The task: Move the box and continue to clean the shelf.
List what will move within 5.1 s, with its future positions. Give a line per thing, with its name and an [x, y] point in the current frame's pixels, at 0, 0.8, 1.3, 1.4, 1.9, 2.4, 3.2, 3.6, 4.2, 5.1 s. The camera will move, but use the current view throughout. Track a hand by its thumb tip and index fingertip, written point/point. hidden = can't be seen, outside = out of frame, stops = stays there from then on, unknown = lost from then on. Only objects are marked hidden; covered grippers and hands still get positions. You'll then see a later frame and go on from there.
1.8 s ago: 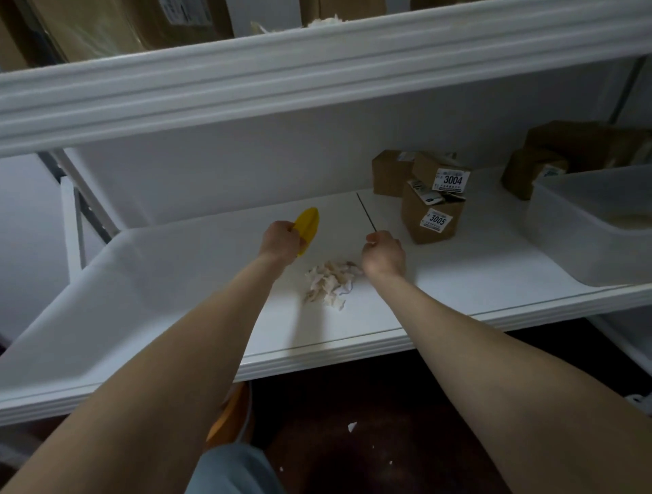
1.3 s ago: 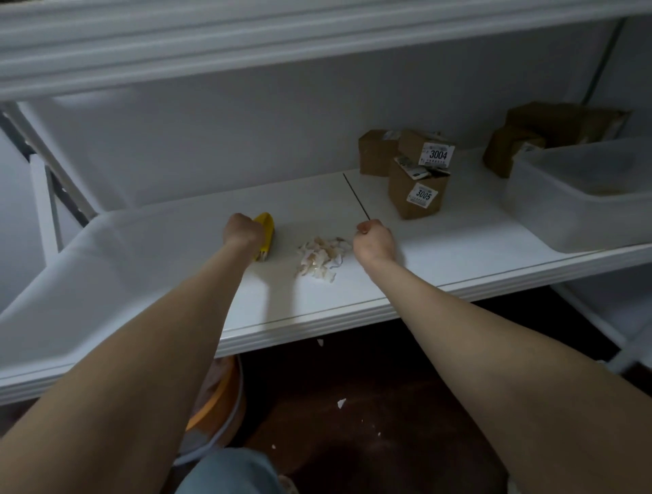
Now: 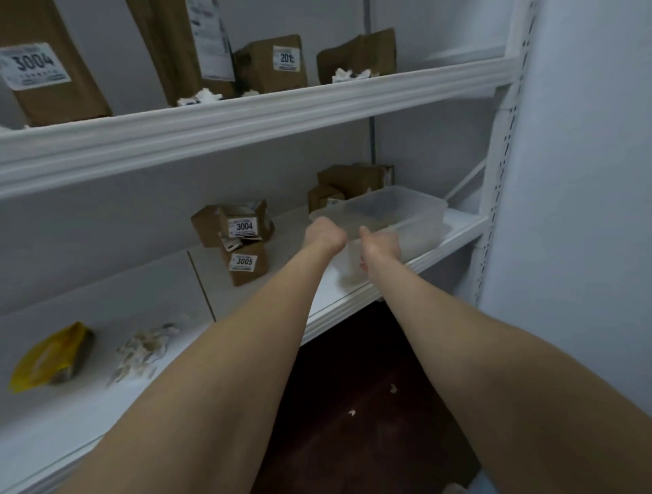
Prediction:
yellow scrub brush: [53, 358] [53, 358] [53, 358] [53, 358] [53, 358] [53, 358] [53, 358] [53, 358] [53, 358] [79, 347]
translucent plastic tub: [381, 226] [363, 224] [316, 257] [300, 271] [210, 341] [160, 463] [228, 484] [220, 459] [198, 450] [199, 446]
left hand: [339, 228]/[330, 231] [326, 245]/[323, 242] [249, 272]/[250, 260] [225, 286]/[228, 271] [93, 332]/[79, 346] outside outside [132, 490]/[131, 488] [68, 372]/[77, 370] [78, 334]/[65, 355]
right hand: [359, 226]/[374, 239] [365, 242]/[367, 247] [381, 235]/[421, 239] [374, 244]/[397, 250] [305, 285]/[314, 287] [257, 340]/[266, 336] [281, 397]/[296, 380] [260, 423]/[278, 423] [220, 422]/[217, 423] [220, 414]/[219, 414]

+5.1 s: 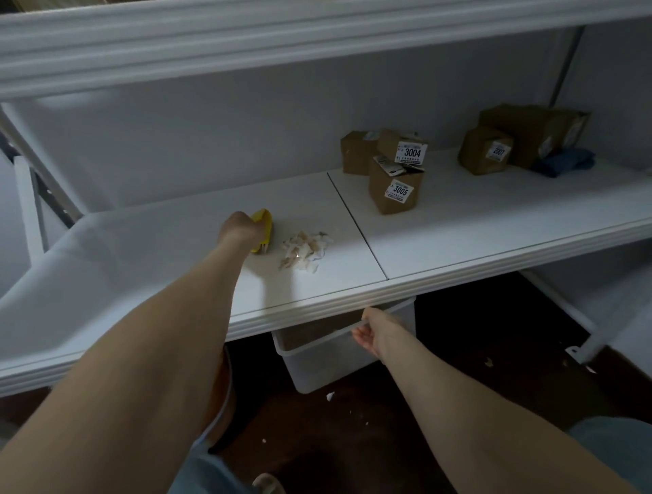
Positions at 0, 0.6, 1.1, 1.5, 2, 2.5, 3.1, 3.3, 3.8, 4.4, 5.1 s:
yellow scrub brush: [262, 230] [320, 237] [272, 246] [297, 228] [330, 239] [311, 244] [331, 264] [341, 245] [360, 275] [363, 281] [353, 271]
translucent plastic tub: [341, 341] [345, 343] [349, 343] [350, 343] [350, 340] [358, 351] stops
pile of paper scraps: [305, 250] [318, 261] [336, 271] [336, 271] [341, 270] [345, 285] [351, 286] [353, 284] [366, 308] [339, 359] [338, 362]
left hand: [261, 219]/[249, 235] [306, 232]/[304, 247] [259, 264]/[259, 276] [284, 231]/[292, 243] [312, 234]/[314, 245] [292, 248]/[293, 256] [313, 258]/[319, 271] [320, 246]/[324, 262] [335, 267]/[334, 282] [340, 270]/[344, 289] [331, 263]/[334, 279]
right hand: [360, 322]/[360, 322] [365, 324]/[365, 323] [366, 327]/[366, 325] [369, 325]/[367, 322] [366, 319]/[366, 318] [378, 334]/[378, 332] [375, 335]/[373, 332] [374, 332]/[373, 329] [377, 328]/[374, 329] stops

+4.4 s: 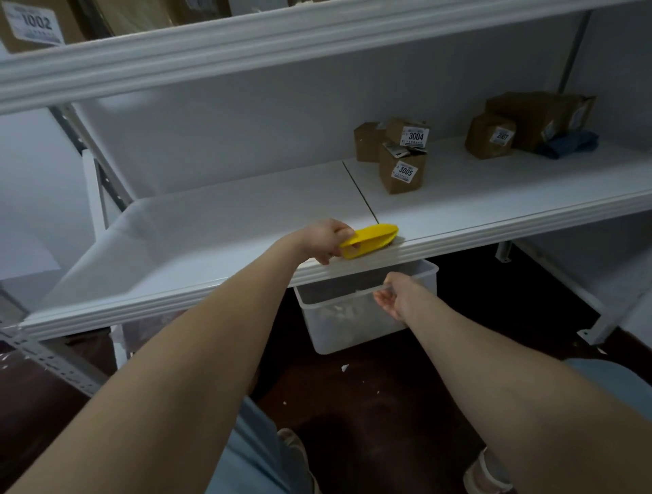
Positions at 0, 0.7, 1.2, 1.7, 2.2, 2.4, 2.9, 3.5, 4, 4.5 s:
yellow scrub brush: [368, 240] [359, 232] [367, 228] [349, 213] [346, 216] [372, 231] [363, 223] [335, 211] [341, 220] [341, 220]
translucent plastic tub: [364, 306] [365, 307] [369, 307] [369, 308] [369, 305] [369, 305] [368, 305] [375, 304] [386, 308] [420, 300]
pile of paper scraps: [349, 314] [348, 316] [349, 314] [350, 315] [353, 314] [354, 313] [352, 312] [362, 312] [368, 317] hidden
left hand: [349, 231]/[352, 247] [341, 225]/[343, 239] [349, 230]/[350, 246] [335, 217]/[334, 232] [337, 222]/[335, 234] [356, 231]/[357, 250] [346, 215]/[346, 233] [321, 226]/[325, 218] [400, 269]/[391, 272] [410, 306]/[415, 302]
right hand: [380, 286]/[379, 285] [382, 285]/[382, 283] [384, 285]/[384, 284] [387, 286]/[388, 285] [386, 285]/[388, 283] [385, 286]/[387, 285] [386, 285]/[387, 282] [392, 290]/[392, 289] [402, 291]/[401, 289] [436, 267]/[434, 281]

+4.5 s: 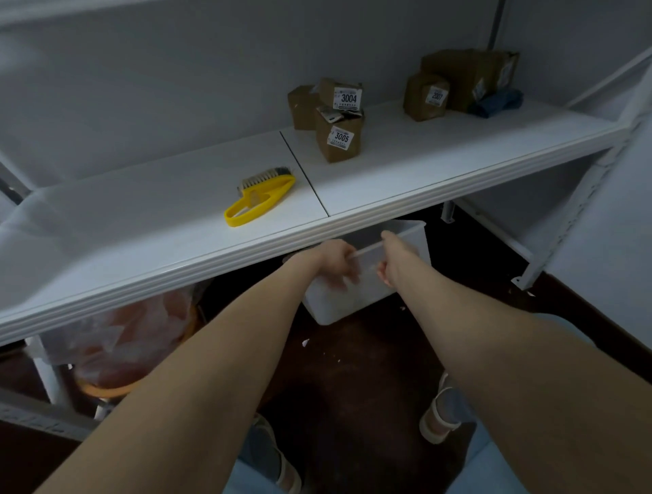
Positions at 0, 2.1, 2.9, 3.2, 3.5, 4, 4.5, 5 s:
translucent plastic tub: [362, 271] [400, 191] [370, 166] [366, 162] [363, 170] stops
pile of paper scraps: hidden [402, 190] [346, 169] [340, 164] [342, 163] stops
left hand: [352, 278]/[357, 273] [326, 184]/[315, 180] [295, 160]/[289, 156] [287, 161]/[284, 158] [247, 167]/[248, 164] [82, 226]/[97, 222] [46, 280]/[43, 279] [120, 244]/[128, 242]
right hand: [376, 235]/[376, 250] [536, 192]/[532, 194] [376, 145]/[402, 169] [369, 145]/[395, 158] [309, 126]/[308, 113] [191, 218]/[190, 210] [169, 239]/[172, 238] [182, 230]/[178, 231]

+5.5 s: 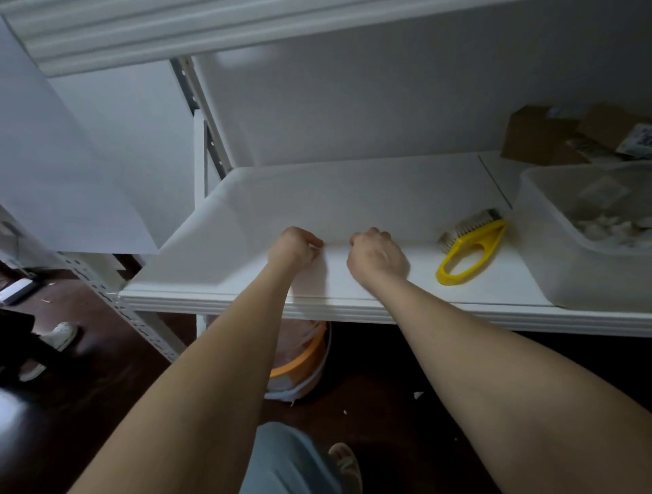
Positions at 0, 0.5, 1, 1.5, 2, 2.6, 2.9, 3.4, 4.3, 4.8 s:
right hand: [366, 249]/[358, 240] [365, 252]/[357, 240] [367, 253]/[356, 240] [395, 228]/[389, 229] [368, 247]/[364, 241] [358, 241]/[355, 238] stops

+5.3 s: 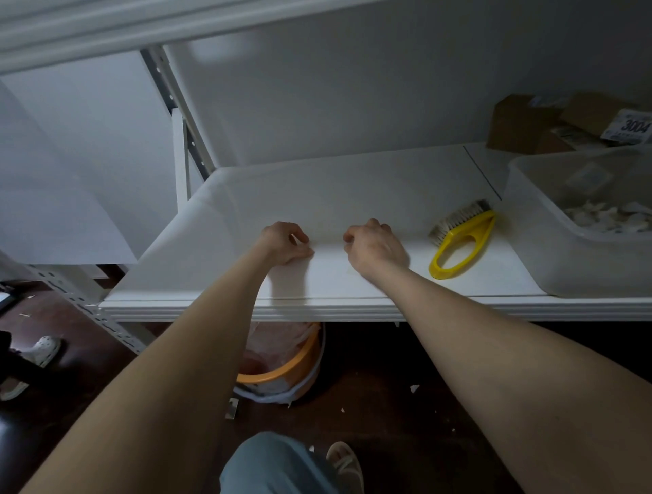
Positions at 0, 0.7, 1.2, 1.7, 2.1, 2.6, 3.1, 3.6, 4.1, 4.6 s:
left hand: [311, 250]/[305, 241] [305, 246]/[308, 240] [310, 250]/[307, 245] [296, 242]/[305, 237] [306, 248]/[301, 250] [297, 241]/[296, 242] [304, 244]/[296, 241] [295, 237]/[296, 237] [300, 214]/[303, 215] [396, 190]/[404, 196]
right hand: [354, 239]/[346, 235] [355, 241]/[348, 235] [357, 241]/[347, 234] [357, 243]/[348, 235] [358, 244]/[348, 236] [360, 244]/[350, 234] [359, 244]/[349, 234] [357, 247]/[347, 238] [356, 244]/[350, 233] [406, 198]/[402, 193]

